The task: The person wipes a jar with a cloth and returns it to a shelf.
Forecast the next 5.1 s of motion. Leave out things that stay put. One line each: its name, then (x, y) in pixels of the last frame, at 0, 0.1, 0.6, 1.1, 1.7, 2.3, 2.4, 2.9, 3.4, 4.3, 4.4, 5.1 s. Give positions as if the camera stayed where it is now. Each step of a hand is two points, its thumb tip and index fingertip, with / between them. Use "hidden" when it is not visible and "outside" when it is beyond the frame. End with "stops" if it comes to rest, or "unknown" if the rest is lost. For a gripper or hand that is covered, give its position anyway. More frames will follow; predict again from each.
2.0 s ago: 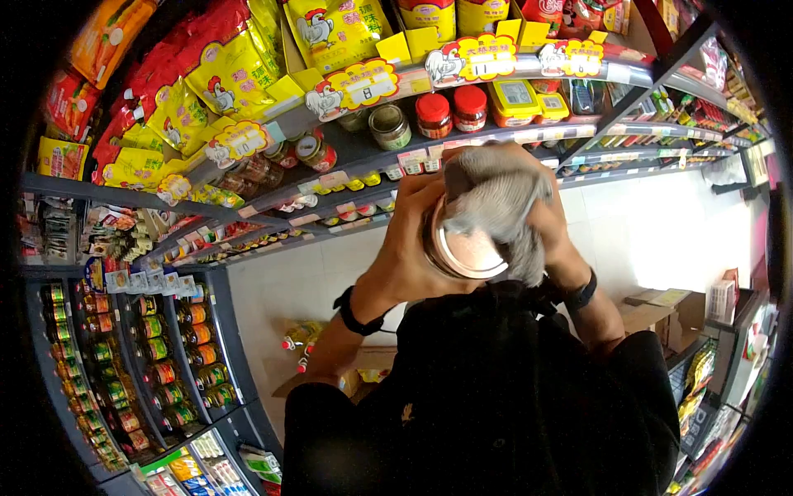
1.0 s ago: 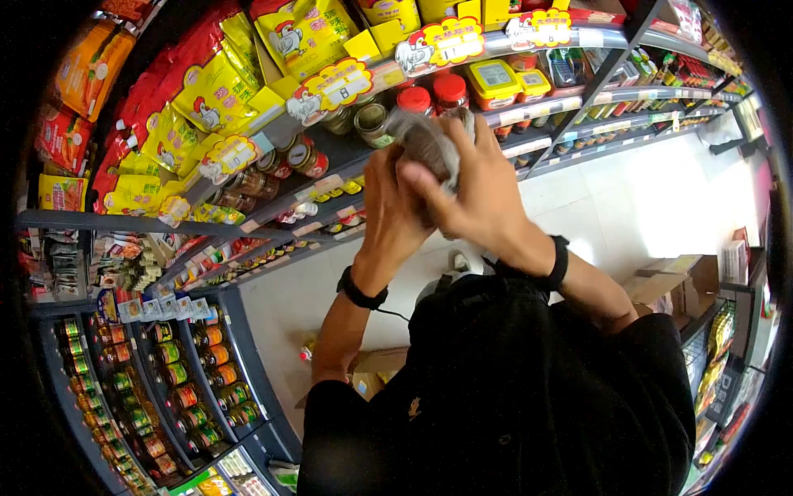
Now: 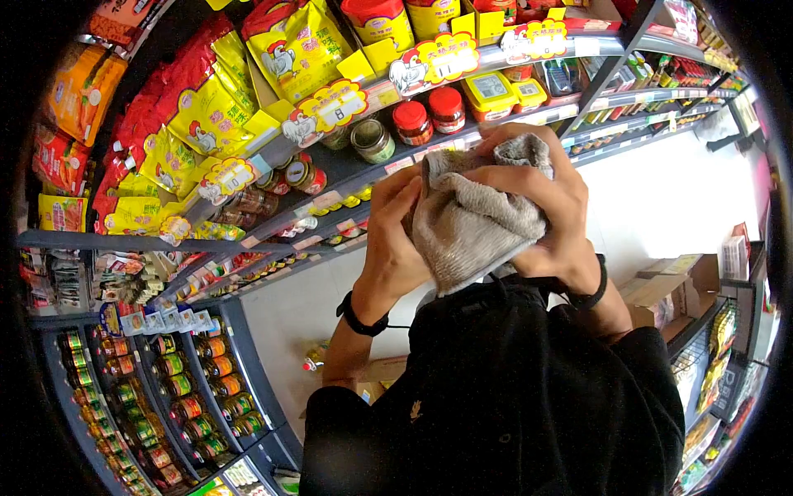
grey cloth: (477, 213) (462, 211) (570, 205) (515, 193) (517, 185) (486, 211) (489, 209) (498, 208) (512, 175) (635, 133) (624, 128) (503, 174)
green-label jar with metal lid: (428, 228) (428, 229) (429, 222) (467, 241) (443, 174) (426, 215) (429, 208) (444, 218) (467, 153) (490, 81) stops
left hand: (469, 238)/(416, 174) (471, 230)/(413, 178) (459, 246)/(382, 194) (486, 252)/(440, 202) (465, 226)/(379, 140) (468, 273)/(390, 164) (466, 257)/(393, 154) (490, 257)/(429, 162) (511, 175)/(435, 118) (516, 63)/(498, 55) (517, 65)/(499, 56) (493, 177)/(476, 154)
right hand: (481, 226)/(470, 162) (470, 244)/(447, 189) (564, 213)/(552, 183) (490, 174)/(474, 139) (510, 180)/(500, 146) (468, 164)/(442, 161) (473, 163)/(449, 159) (477, 176)/(459, 169) (510, 130)/(483, 125) (644, 106)/(621, 109) (634, 98)/(609, 104) (540, 66)/(543, 59)

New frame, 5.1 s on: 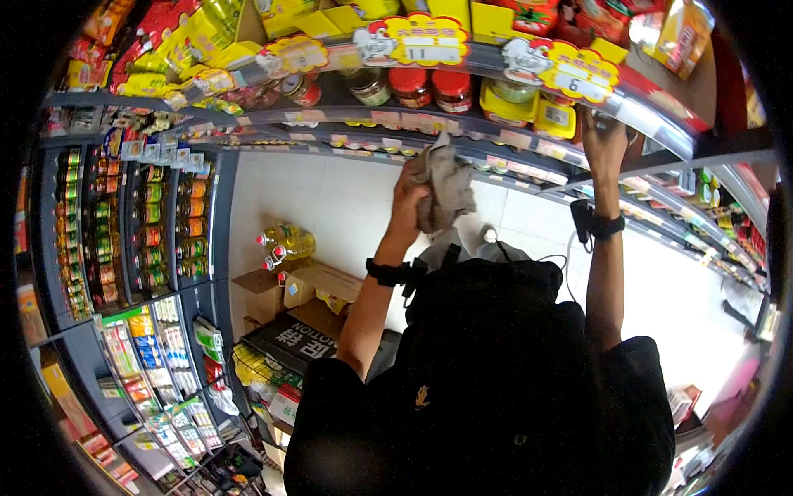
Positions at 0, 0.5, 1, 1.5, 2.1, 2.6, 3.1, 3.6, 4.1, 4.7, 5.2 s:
grey cloth: (444, 186) (376, 211) (322, 179) (263, 173) (292, 120) (295, 115) (269, 149) (274, 144) (292, 135) stops
red-label jar with yellow-rimmed lid: hidden hidden (547, 163) (272, 130) (286, 142) (287, 132) (258, 95) (273, 89) (282, 88) (282, 89) (270, 94)
left hand: (428, 185)/(431, 152) (361, 207)/(364, 190) (312, 176)/(315, 162) (256, 167)/(257, 150) (283, 106)/(278, 86) (285, 104)/(281, 86) (262, 143)/(268, 128) (270, 141)/(266, 116) (288, 127)/(277, 105) (285, 129)/(271, 108) (292, 131)/(277, 106)
right hand: (577, 103)/(591, 97) (559, 89)/(569, 71) (513, 147)/(557, 141) (253, 142)/(254, 109) (270, 155)/(272, 119) (268, 147)/(274, 114) (241, 113)/(246, 81) (255, 105)/(265, 76) (261, 103)/(273, 72) (265, 94)/(265, 73) (250, 102)/(253, 81)

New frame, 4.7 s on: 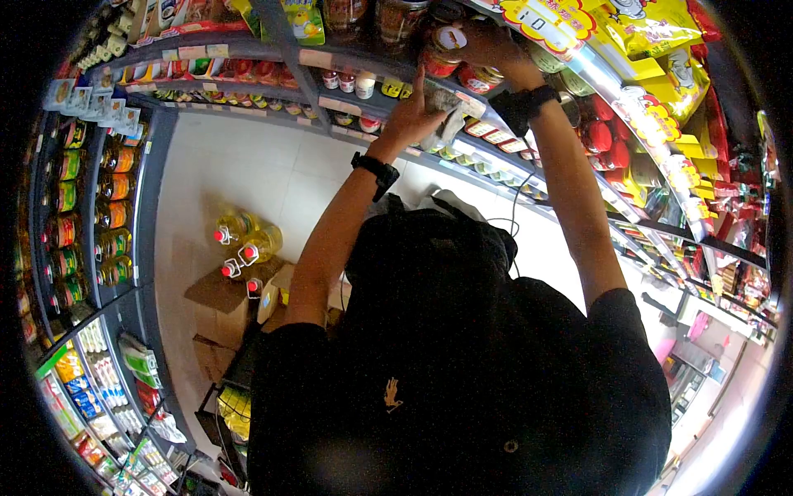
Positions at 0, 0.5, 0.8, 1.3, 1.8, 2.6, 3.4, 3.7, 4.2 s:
grey cloth: (446, 115) (450, 120) (453, 117) (435, 144) (432, 164) (455, 184) (614, 263) (618, 283) (662, 241)
green-label jar with metal lid: (560, 112) (560, 112) (560, 112) (560, 112) (560, 112) (560, 112) (562, 114) (550, 109) (631, 223)
left hand: (448, 109)/(414, 63) (451, 116)/(424, 66) (451, 112)/(418, 62) (433, 138)/(419, 96) (430, 155)/(420, 118) (453, 178)/(453, 143) (572, 136)/(566, 95) (568, 132)/(550, 91) (626, 233)/(660, 208)
right hand: (439, 45)/(445, 15) (435, 46)/(439, 16) (451, 54)/(476, 30) (473, 83)/(499, 69) (471, 81)/(496, 75) (468, 84)/(492, 77) (629, 270)/(617, 250) (636, 285)/(626, 266) (667, 255)/(658, 229)

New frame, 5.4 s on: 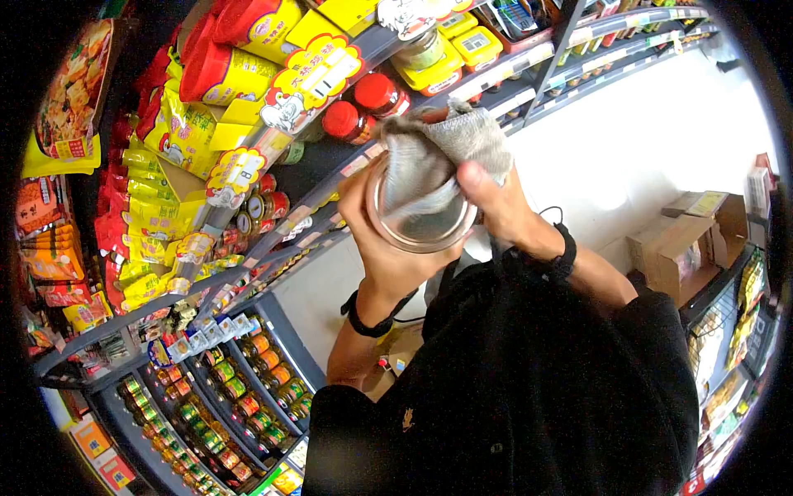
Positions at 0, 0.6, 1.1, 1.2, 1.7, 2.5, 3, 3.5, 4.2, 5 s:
grey cloth: (440, 159) (493, 129) (448, 124) (455, 130) (437, 146) (463, 171) (579, 126) (683, 119) (673, 116) (604, 115)
green-label jar with metal lid: (421, 205) (427, 150) (432, 180) (423, 175) (426, 212) (425, 201) (525, 109) (477, 13) (465, 18) (459, 21)
left hand: (466, 223)/(376, 160) (458, 195)/(360, 129) (465, 224)/(399, 133) (455, 212)/(379, 126) (457, 263)/(395, 157) (463, 240)/(374, 168) (569, 130)/(506, 62) outside outside (430, 119)/(434, 109)
right hand: (464, 157)/(426, 114) (497, 116)/(463, 100) (447, 123)/(421, 126) (448, 127)/(422, 129) (434, 146)/(412, 153) (466, 167)/(436, 165) (584, 86)/(552, 93) (692, 93)/(668, 94) (680, 90)/(656, 93) (609, 83)/(586, 90)

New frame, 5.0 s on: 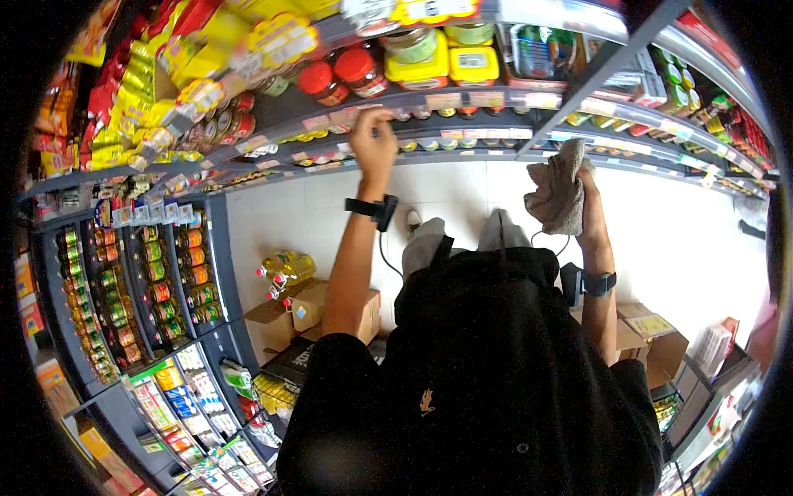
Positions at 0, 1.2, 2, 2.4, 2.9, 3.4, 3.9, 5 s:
grey cloth: (558, 190) (329, 208) (223, 139) (215, 135) (185, 200) (229, 157) (241, 186) (265, 164)
green-label jar with metal lid: (273, 84) (246, 103) (244, 177) (248, 181) (210, 180) (231, 175) (243, 187) (251, 186)
left hand: (381, 113)/(387, 106) (254, 102)/(232, 93) (237, 188)/(198, 169) (240, 193)/(201, 170) (199, 225)/(180, 172) (209, 228)/(173, 163) (214, 238)/(188, 166) (251, 228)/(202, 164)
right hand: (582, 163)/(555, 157) (332, 176)/(338, 173) (207, 140)/(234, 129) (201, 145)/(228, 123) (168, 215)/(198, 166) (218, 162)/(230, 146) (233, 161)/(234, 160) (256, 157)/(259, 154)

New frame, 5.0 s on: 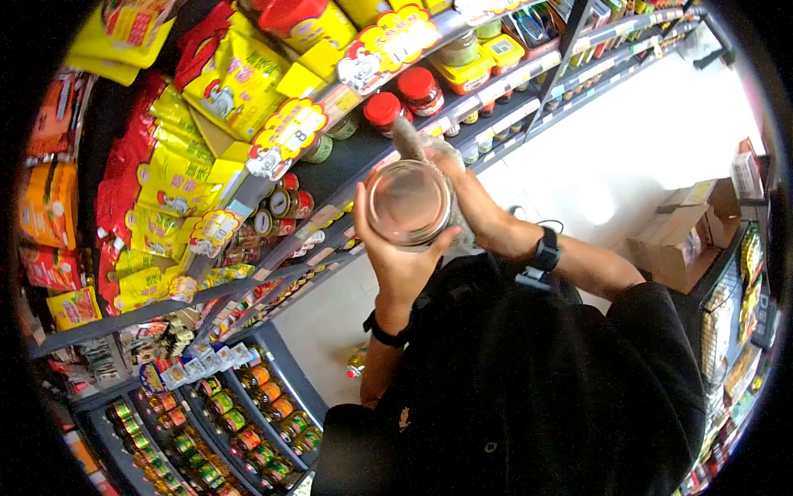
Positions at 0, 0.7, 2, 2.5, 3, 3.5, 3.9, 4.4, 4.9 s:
grey cloth: (434, 159) (615, 125) (539, 102) (360, 174) (357, 169) (447, 169) (468, 183) (395, 186) (350, 188)
green-label jar with metal lid: (409, 203) (409, 74) hidden hidden hidden hidden hidden hidden hidden
green-label jar with metal lid: (316, 149) (316, 149) hidden hidden hidden hidden (308, 165) (348, 220) (366, 231)
left hand: (459, 229)/(358, 177) (433, 77)/(384, 56) (426, 118)/(425, 112) (373, 177)/(347, 171) (383, 189)/(354, 164) (330, 138)/(314, 134) (330, 146)/(298, 144) (376, 225)/(318, 204) (380, 235)/(334, 214)
right hand: (431, 146)/(407, 162) (626, 102)/(611, 99) (534, 72)/(524, 88) (385, 154)/(387, 140) (385, 142)/(380, 152) (478, 136)/(441, 139) (501, 150)/(458, 152) (407, 164)/(392, 151) (334, 185)/(354, 164)

